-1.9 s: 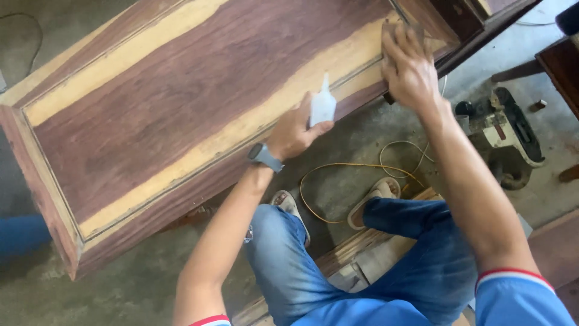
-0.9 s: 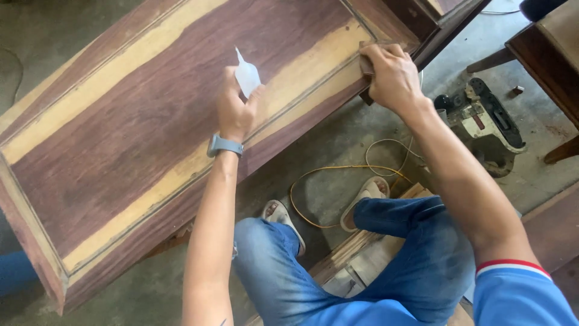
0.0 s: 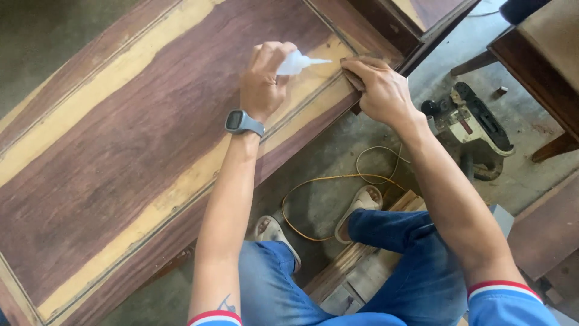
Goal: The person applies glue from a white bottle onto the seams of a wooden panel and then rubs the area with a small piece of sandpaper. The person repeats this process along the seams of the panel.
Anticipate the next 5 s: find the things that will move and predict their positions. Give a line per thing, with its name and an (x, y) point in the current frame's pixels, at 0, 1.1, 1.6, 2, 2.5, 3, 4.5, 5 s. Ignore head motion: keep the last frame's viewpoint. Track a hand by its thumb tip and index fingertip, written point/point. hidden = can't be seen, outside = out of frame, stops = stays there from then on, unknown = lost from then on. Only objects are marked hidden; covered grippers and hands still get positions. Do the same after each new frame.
white glue bottle: (291, 63) (287, 70) (287, 72) (288, 72) (273, 64) (243, 43) (235, 47) (237, 49)
small brown sandpaper piece: (356, 76) (368, 69) (368, 69) (368, 68) (365, 70) (345, 93) (346, 78) (345, 66)
left hand: (292, 65)/(294, 49) (292, 83)/(290, 60) (295, 83)/(292, 62) (296, 82)/(292, 63) (283, 70)/(276, 54) (257, 47)/(241, 33) (249, 52)/(234, 39) (253, 55)/(232, 43)
right hand: (379, 94)/(344, 61) (391, 89)/(364, 51) (392, 88)/(363, 50) (392, 88)/(364, 50) (380, 81)/(355, 58) (369, 108)/(333, 89) (361, 87)/(327, 66) (358, 85)/(324, 53)

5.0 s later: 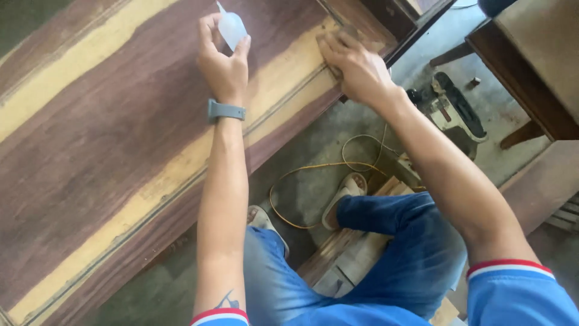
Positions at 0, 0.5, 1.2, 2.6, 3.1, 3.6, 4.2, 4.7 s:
small brown sandpaper piece: (340, 53) (342, 65) (339, 63) (337, 60) (340, 64) (379, 104) (285, 73) (282, 72)
left hand: (247, 38)/(226, 23) (249, 37)/(227, 26) (249, 34)/(226, 30) (253, 33)/(230, 26) (253, 33)/(223, 17) (288, 97)/(271, 78) (307, 78)/(316, 75) (302, 72)/(314, 72)
right hand: (353, 73)/(319, 38) (362, 95)/(326, 63) (369, 93)/(322, 60) (345, 74)/(318, 47) (368, 88)/(322, 56) (382, 117)/(372, 89) (392, 127)/(387, 108) (438, 119)/(436, 105)

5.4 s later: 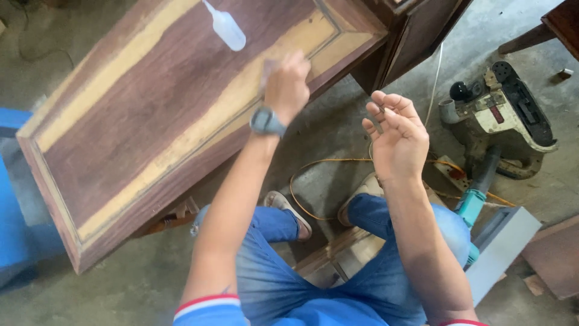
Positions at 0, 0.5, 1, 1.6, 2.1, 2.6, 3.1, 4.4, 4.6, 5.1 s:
small brown sandpaper piece: (274, 72) (283, 55) (274, 69) (273, 61) (275, 70) (276, 79) hidden (320, 72) (315, 67) (318, 77)
left hand: (289, 74)/(303, 81) (290, 55)/(302, 65) (286, 69)/(295, 79) (294, 56)/(300, 66) (286, 73)/(301, 75) (300, 73)/(309, 83) (331, 144)/(336, 140) (278, 122)/(292, 117) stops
right hand: (386, 114)/(389, 101) (402, 117)/(405, 102) (408, 116)/(411, 99) (404, 118)/(407, 102) (410, 116)/(413, 99) (412, 116)/(413, 98) (405, 116)/(403, 100) (325, 90)/(309, 77) (327, 84)/(305, 67) (326, 94)/(301, 68)

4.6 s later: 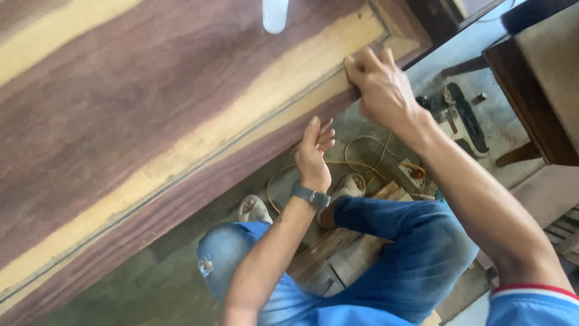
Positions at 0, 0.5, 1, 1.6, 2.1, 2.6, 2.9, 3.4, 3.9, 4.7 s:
small brown sandpaper piece: (364, 63) (363, 74) (371, 72) (369, 70) (367, 65) (368, 65) (368, 68) (382, 59) (367, 70) (364, 50)
left hand: (316, 122)/(324, 119) (317, 120)/(325, 120) (317, 119)/(325, 119) (317, 120)/(328, 121) (315, 120)/(324, 120) (315, 122)/(324, 123) (327, 129)/(360, 137) (295, 43)/outside (286, 24)/(270, 6) (293, 33)/(282, 1)
right hand: (374, 84)/(350, 60) (368, 94)/(346, 61) (376, 103)/(353, 82) (385, 88)/(354, 68) (379, 93)/(349, 63) (369, 87)/(347, 56) (376, 98)/(352, 65) (393, 88)/(363, 59) (385, 98)/(350, 66) (367, 68)/(351, 48)

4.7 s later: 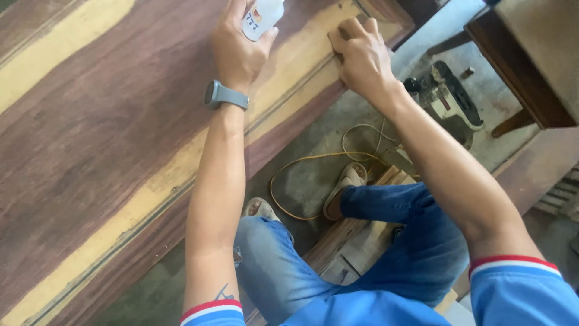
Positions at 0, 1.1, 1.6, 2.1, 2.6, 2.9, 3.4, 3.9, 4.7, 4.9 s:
white glue bottle: (263, 16) (263, 15) (263, 11) (263, 1) (269, 4) (270, 7) stops
small brown sandpaper piece: (347, 38) (360, 51) (353, 73) (348, 66) (343, 74) (342, 74) (341, 72) (334, 82) (331, 70) (337, 61)
left hand: (275, 30)/outside (275, 35)/(259, 7) (271, 29)/(257, 2) (278, 19)/(266, 1) (281, 24)/outside (283, 29)/(267, 1) stops
right hand: (353, 56)/(335, 38) (366, 70)/(344, 51) (366, 95)/(336, 70) (366, 89)/(330, 67) (350, 98)/(334, 64) (355, 96)/(335, 59) (348, 98)/(335, 49) (341, 105)/(334, 62) (335, 94)/(340, 60) (338, 84)/(342, 51)

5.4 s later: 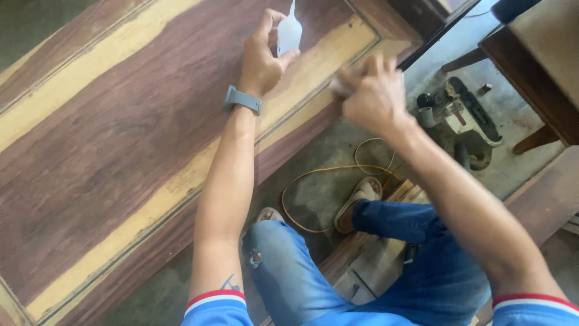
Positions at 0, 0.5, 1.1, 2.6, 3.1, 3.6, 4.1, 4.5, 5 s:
white glue bottle: (289, 35) (289, 32) (290, 33) (288, 31) (282, 21) (340, 43) (395, 95) (391, 91) (391, 89)
small brown sandpaper piece: (346, 81) (352, 75) (370, 84) (374, 78) (324, 10) (337, 6) stops
left hand: (298, 53)/(286, 30) (299, 51)/(288, 29) (300, 50)/(289, 29) (290, 46)/(291, 19) (295, 35)/(274, 15) (343, 56)/(330, 29) (256, 18)/(268, 23) stops
right hand: (354, 97)/(343, 81) (355, 100)/(352, 65) (356, 97)/(346, 73) (379, 97)/(348, 74) (338, 28)/outside (335, 70)/(347, 31) (398, 100)/(402, 95) (395, 92)/(398, 90) (393, 88)/(397, 89)

